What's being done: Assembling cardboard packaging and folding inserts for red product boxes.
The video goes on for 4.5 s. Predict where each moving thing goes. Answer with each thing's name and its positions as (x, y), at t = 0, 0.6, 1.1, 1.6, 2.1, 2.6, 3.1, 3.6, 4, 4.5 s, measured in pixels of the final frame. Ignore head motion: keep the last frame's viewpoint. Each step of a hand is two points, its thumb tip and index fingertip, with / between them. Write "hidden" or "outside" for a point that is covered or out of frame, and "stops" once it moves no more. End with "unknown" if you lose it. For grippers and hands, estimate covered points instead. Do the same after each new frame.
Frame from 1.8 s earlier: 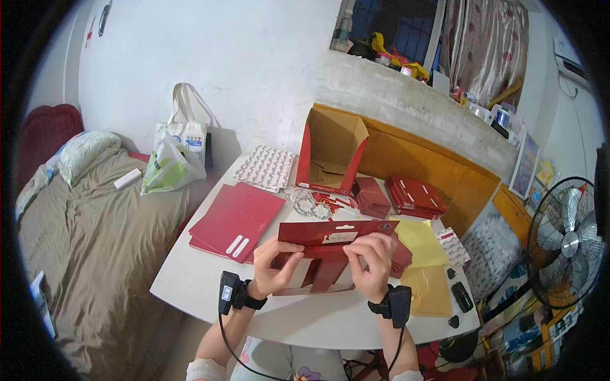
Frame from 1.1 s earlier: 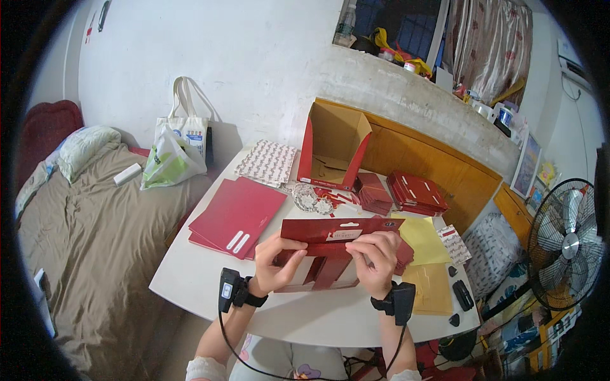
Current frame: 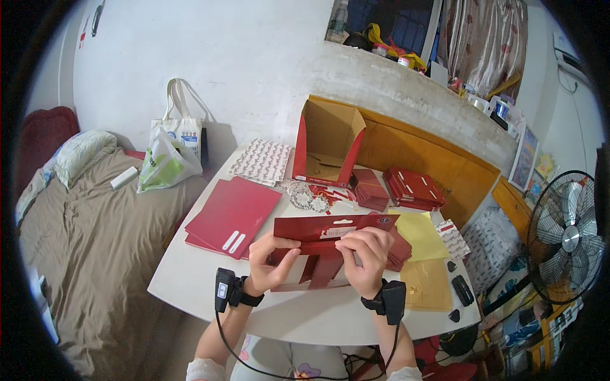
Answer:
red windowed cardboard packaging box: (324, 255) (313, 254) (312, 252) (312, 251) (326, 251) (323, 255) (324, 263) (328, 272) (329, 273) (325, 259)
left hand: (296, 249)/(295, 245) (285, 251)/(280, 244) (285, 254)/(284, 249) (287, 253)/(291, 250) (294, 253)/(275, 227) (290, 249)/(288, 239) (299, 282)/(299, 261) (304, 289)/(311, 267) (304, 286)/(309, 273) (304, 275)/(304, 262)
right hand: (340, 244)/(342, 245) (321, 249)/(321, 247) (319, 250)/(320, 247) (325, 253)/(327, 244) (364, 245)/(377, 224) (354, 251)/(357, 234) (351, 271)/(353, 254) (350, 284)/(348, 270) (351, 288)/(351, 277) (356, 271)/(367, 253)

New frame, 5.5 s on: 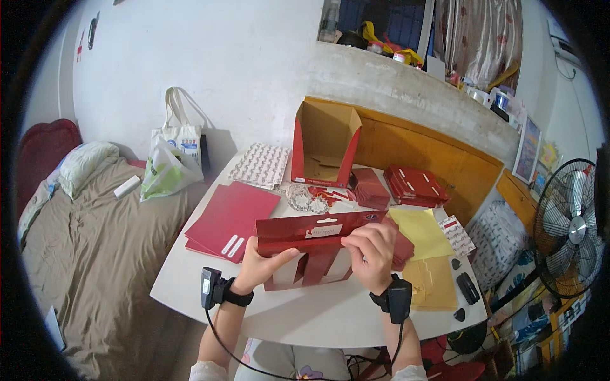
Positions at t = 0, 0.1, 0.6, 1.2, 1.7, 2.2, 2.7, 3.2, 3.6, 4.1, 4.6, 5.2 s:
left hand: (296, 250)/(293, 238) (296, 250)/(293, 238) (296, 251)/(293, 237) (296, 251)/(292, 237) (294, 250)/(291, 236) (292, 248)/(287, 233) (290, 248)/(286, 234) (286, 257)/(279, 235) (296, 268)/(296, 251) (299, 267)/(300, 251) (297, 269)/(296, 258) (298, 269)/(297, 259)
right hand: (346, 243)/(346, 241) (347, 243)/(346, 240) (343, 244)/(343, 242) (349, 243)/(350, 242) (358, 242)/(359, 242) (365, 239)/(370, 237) (374, 238)/(377, 235) (367, 246)/(365, 242) (371, 241)/(379, 231) (369, 241)/(377, 230) (362, 250)/(365, 240) (361, 249)/(364, 242)

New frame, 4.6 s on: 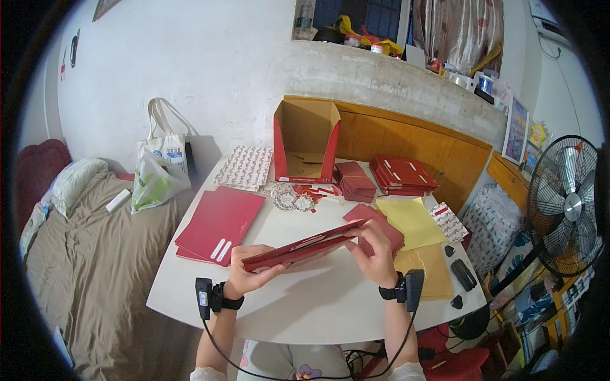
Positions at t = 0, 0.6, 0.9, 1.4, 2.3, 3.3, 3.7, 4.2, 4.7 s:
red windowed cardboard packaging box: (305, 250) (307, 249) (307, 248) (308, 248) (305, 249) (309, 244) (309, 248) (301, 244) (312, 287)
left hand: (282, 268)/(281, 257) (283, 268)/(282, 258) (285, 269)/(283, 258) (283, 267)/(284, 257) (279, 264)/(278, 250) (288, 253)/(282, 237) (288, 251)/(282, 240) (278, 242)/(274, 235) (293, 261)/(283, 254)
right hand: (347, 245)/(349, 234) (346, 244)/(348, 236) (344, 247)/(345, 238) (344, 246)/(345, 239) (343, 246)/(347, 240) (347, 233)/(354, 221) (342, 236)/(344, 226) (348, 234)/(366, 216) (328, 248)/(330, 249)

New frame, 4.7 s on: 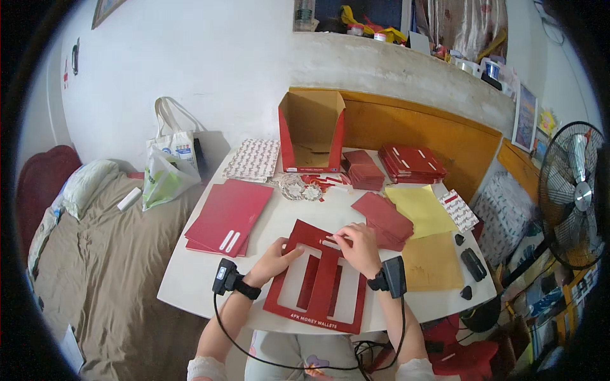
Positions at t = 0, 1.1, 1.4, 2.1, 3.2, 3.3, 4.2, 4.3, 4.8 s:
red windowed cardboard packaging box: (321, 276) (324, 298) (325, 298) (323, 292) (307, 265) (307, 265) (319, 281) (319, 282) (313, 274)
left hand: (302, 250)/(292, 244) (313, 265)/(312, 263) (315, 265)/(313, 262) (309, 258)/(305, 257) (324, 280)/(322, 248) (325, 280)/(322, 249) (315, 285)/(327, 272) (318, 286)/(329, 273) (319, 273)/(323, 266)
right hand: (337, 237)/(339, 237) (322, 262)/(325, 260) (324, 263)/(328, 260) (342, 259)/(346, 258) (332, 283)/(336, 282) (331, 282)/(336, 282) (337, 267)/(334, 252) stops

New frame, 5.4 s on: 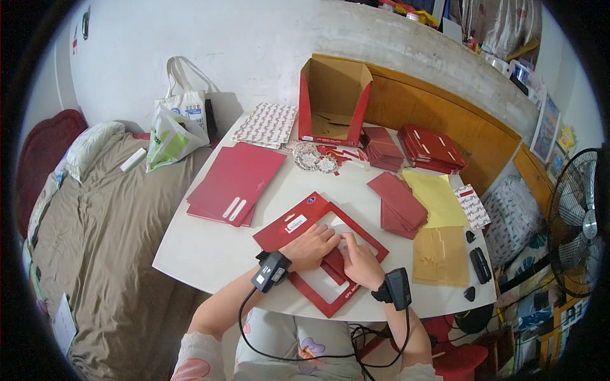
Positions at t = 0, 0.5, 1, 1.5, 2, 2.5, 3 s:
red windowed cardboard packaging box: (321, 251) (330, 242) stops
left hand: (322, 252)/(336, 240) (317, 235)/(319, 224) (326, 240)/(326, 227) (327, 242)/(323, 232) (326, 242)/(322, 229) (325, 242)/(325, 227) (326, 251)/(327, 229)
right hand: (343, 253)/(343, 235) (341, 250)/(343, 233) (335, 248)/(341, 231) (334, 245)/(344, 235) (334, 245)/(345, 237) (334, 243)/(341, 236) (335, 250)/(335, 245)

